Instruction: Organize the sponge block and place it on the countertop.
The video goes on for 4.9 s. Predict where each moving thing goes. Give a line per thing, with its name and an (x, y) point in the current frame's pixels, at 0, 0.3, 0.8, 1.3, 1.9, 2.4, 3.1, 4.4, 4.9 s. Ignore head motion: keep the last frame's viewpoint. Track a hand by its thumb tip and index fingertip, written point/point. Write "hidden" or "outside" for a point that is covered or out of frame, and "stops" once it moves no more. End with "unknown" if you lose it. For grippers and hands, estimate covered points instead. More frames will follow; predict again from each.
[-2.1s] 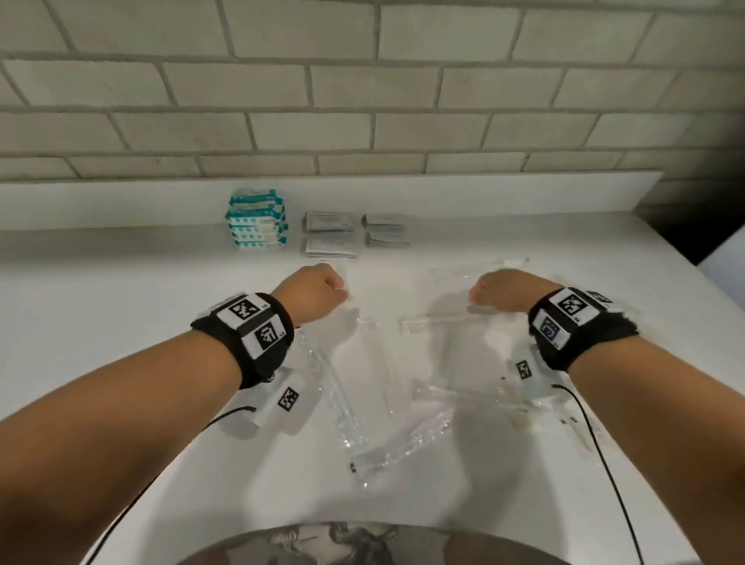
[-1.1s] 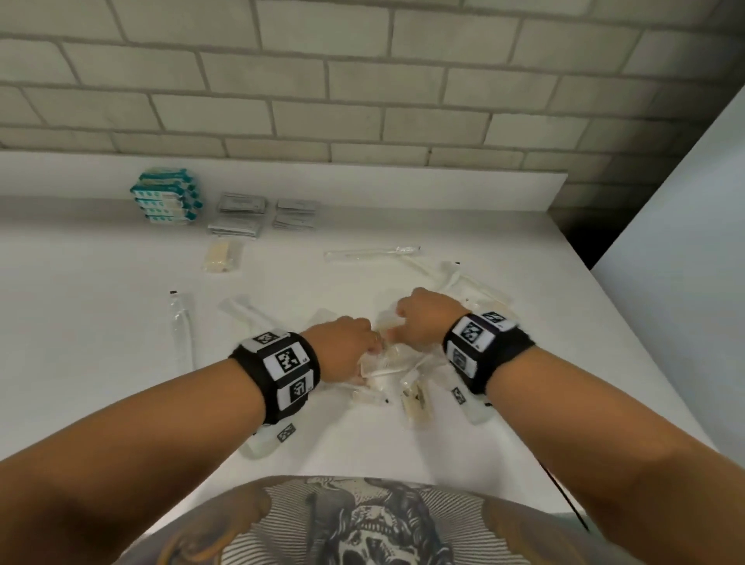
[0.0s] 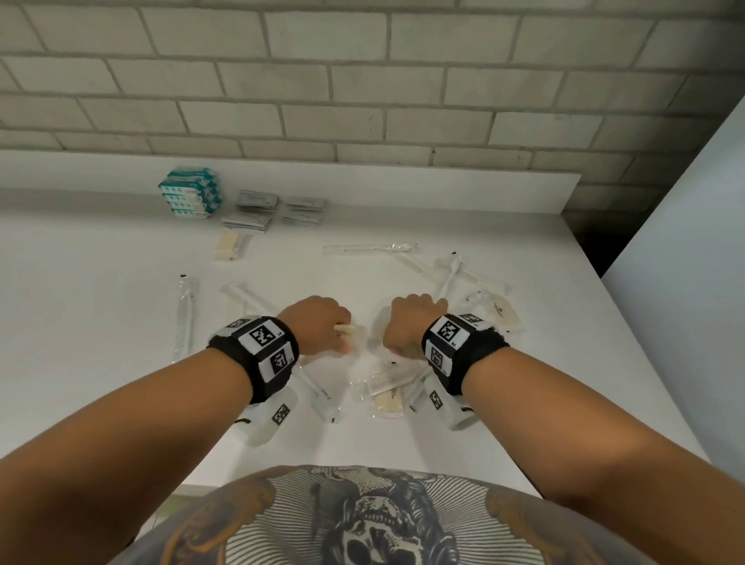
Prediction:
wrapped cream sponge block bunch: (346, 333) (369, 378) (378, 342) (401, 354) (380, 313) (353, 271) (276, 254) (270, 253) (248, 260)
wrapped cream sponge block: (503, 310) (503, 310) hidden hidden (497, 270) (422, 272) (298, 276) (312, 328) (312, 328)
left hand: (347, 348)/(333, 338) (373, 392)/(377, 372) (384, 350)/(363, 346) (397, 376)/(381, 345) (412, 319)/(384, 303) (367, 272)/(375, 261) (290, 262)/(288, 242) (279, 263)/(278, 255) (262, 263)/(274, 253)
right hand: (399, 339)/(399, 322) (388, 351)/(399, 316) (456, 266)/(453, 257) (496, 319)/(521, 315) (483, 267)/(492, 272) (363, 253)/(374, 274) (298, 257)/(301, 254) (286, 232)/(289, 240) (337, 271)/(335, 275)

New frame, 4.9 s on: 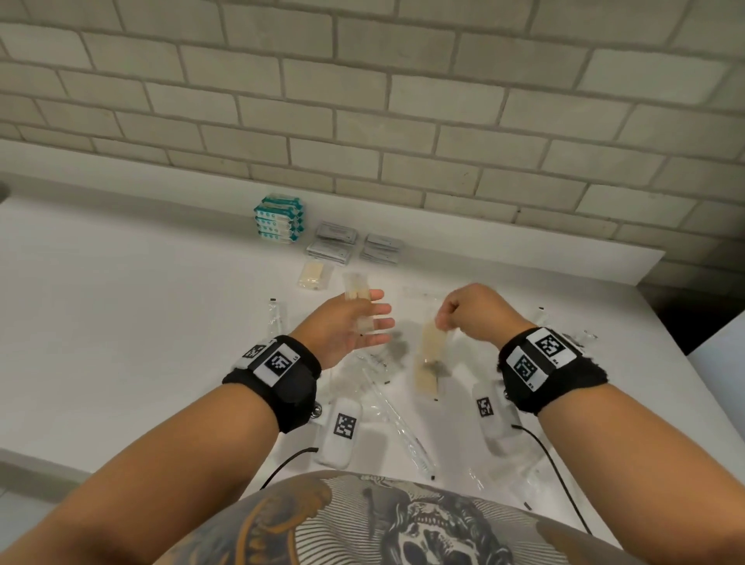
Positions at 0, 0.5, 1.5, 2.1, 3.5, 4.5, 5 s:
wrapped cream sponge block bunch: (359, 298) (356, 291) (381, 296) (372, 306) (433, 369) (443, 375) (445, 379)
left hand: (378, 305)/(385, 295) (385, 306)/(388, 301) (389, 300)/(380, 290) (367, 283)/(385, 301) (425, 371)/(417, 364) (426, 385)/(425, 333) (438, 392)/(439, 345)
right hand: (439, 321)/(438, 324) (380, 291)/(387, 304) (411, 303)/(412, 309) (431, 343)/(430, 343) (432, 369)/(442, 378) (456, 385)/(450, 368) (456, 389)/(452, 380)

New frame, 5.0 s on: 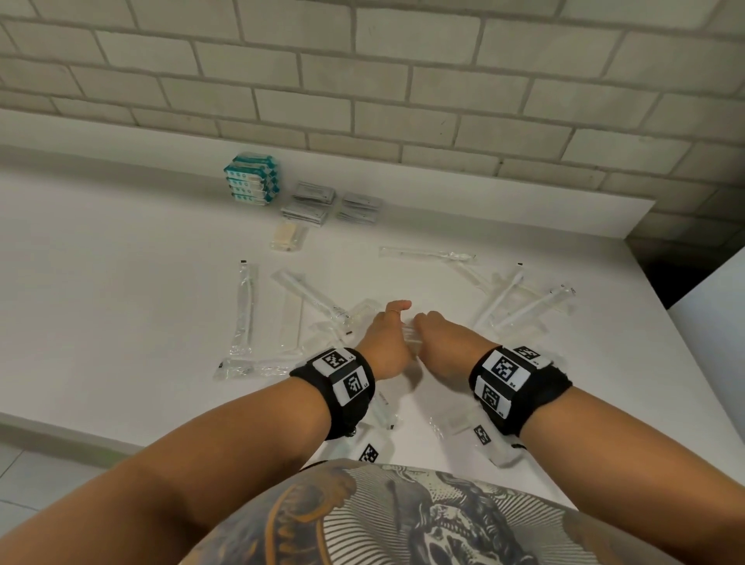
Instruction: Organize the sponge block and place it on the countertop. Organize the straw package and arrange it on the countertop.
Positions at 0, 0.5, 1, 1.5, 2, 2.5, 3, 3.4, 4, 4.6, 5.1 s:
wrapped cream sponge block bunch: (411, 334) (368, 249) (336, 227) (339, 231) (334, 234) stops
clear straw package: (244, 306) (244, 306) (244, 306) (244, 306) (244, 306) (252, 335) (243, 331) (275, 391) (294, 296) (431, 298) (570, 325)
clear straw package: (427, 254) (427, 254) (427, 254) (427, 254) (427, 254) (353, 284) (289, 294) (324, 297) (389, 323) (456, 266) (510, 286)
left hand: (404, 347)/(407, 302) (362, 252)/(350, 216) (328, 229)/(323, 221) (333, 226)/(322, 207) (249, 273)/(256, 269) (242, 303)/(263, 302) (241, 336)/(220, 330) (267, 386)/(253, 376) (296, 316)/(272, 311) (412, 326)/(399, 306) (527, 362)/(506, 347)
right hand: (422, 344)/(419, 335) (371, 255)/(378, 255) (342, 233)/(339, 237) (341, 230)/(354, 232) (407, 280)/(404, 261) (386, 303)/(387, 298) (327, 320)/(333, 316) (356, 344)/(369, 322) (416, 379)/(427, 366) (489, 302)/(490, 279) (561, 334)/(561, 334)

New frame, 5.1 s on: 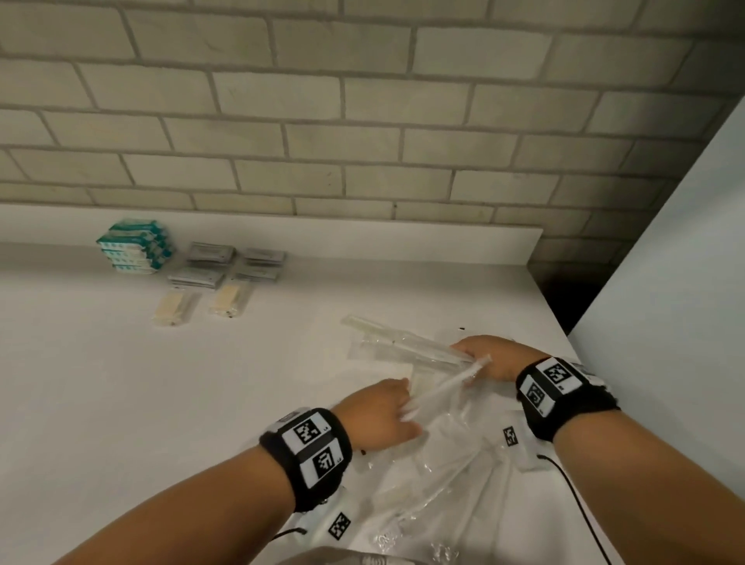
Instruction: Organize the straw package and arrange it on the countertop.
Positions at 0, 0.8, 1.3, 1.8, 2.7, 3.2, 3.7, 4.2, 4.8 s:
clear straw package: (446, 388) (312, 320) (292, 348) (296, 380) (274, 347) (279, 322) (282, 312) (283, 266) (282, 267)
clear straw package: (402, 340) (379, 296) (316, 370) (344, 356) (323, 348) (317, 318) (303, 315) (296, 264) (297, 266)
left hand: (422, 425)/(406, 407) (304, 322)/(294, 351) (256, 359)/(286, 357) (284, 369)/(310, 365) (267, 386)/(263, 358) (277, 396)/(293, 344) (280, 363)/(293, 322) (282, 314)/(293, 287) (271, 317)/(307, 289)
right hand: (460, 384)/(460, 384) (384, 323)/(405, 316) (328, 346)/(317, 348) (363, 346)/(365, 344) (334, 378)/(345, 350) (332, 352)/(336, 348) (317, 349)/(310, 321) (292, 303)/(296, 285) (369, 296)/(381, 303)

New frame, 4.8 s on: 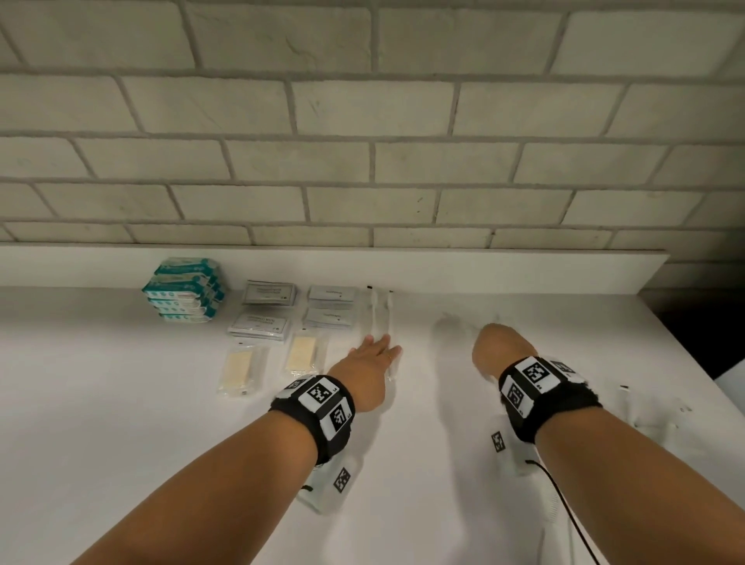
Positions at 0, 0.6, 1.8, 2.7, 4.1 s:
left hand: (362, 381)/(397, 341) (365, 380)/(396, 340) (406, 380)/(410, 343) (435, 392)/(438, 353) (427, 385)/(424, 335)
right hand: (474, 348)/(484, 353) (428, 349)/(425, 335) (450, 327)/(432, 321) (536, 352)/(542, 346) (459, 339)/(448, 320)

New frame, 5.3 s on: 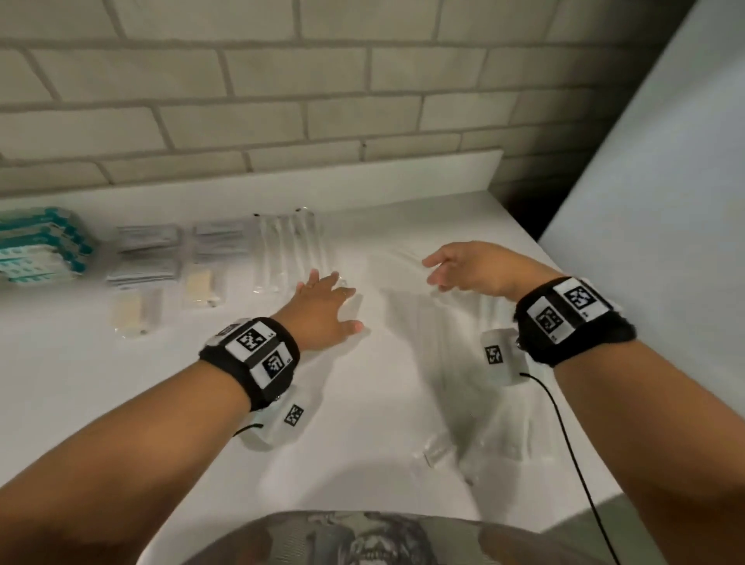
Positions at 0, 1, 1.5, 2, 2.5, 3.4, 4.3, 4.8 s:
clear straw package: hidden (487, 293) (491, 279) (437, 288) (453, 334) (332, 244) (338, 243) (335, 229)
clear straw package: hidden (526, 275) (499, 279) (474, 283) (431, 297) (360, 253) (364, 250) (371, 237)
left hand: (364, 323)/(356, 284) (467, 359)/(459, 356) (502, 322)/(469, 310) (429, 318)/(421, 324) (442, 367)/(426, 368) (334, 237)/(352, 256) (344, 270)/(338, 248) (358, 278)/(358, 248)
right hand: (433, 282)/(422, 270) (519, 302)/(502, 294) (555, 267)/(539, 260) (502, 284)/(498, 286) (452, 308)/(451, 311) (384, 258)/(390, 266) (364, 260)/(346, 256) (405, 238)/(397, 240)

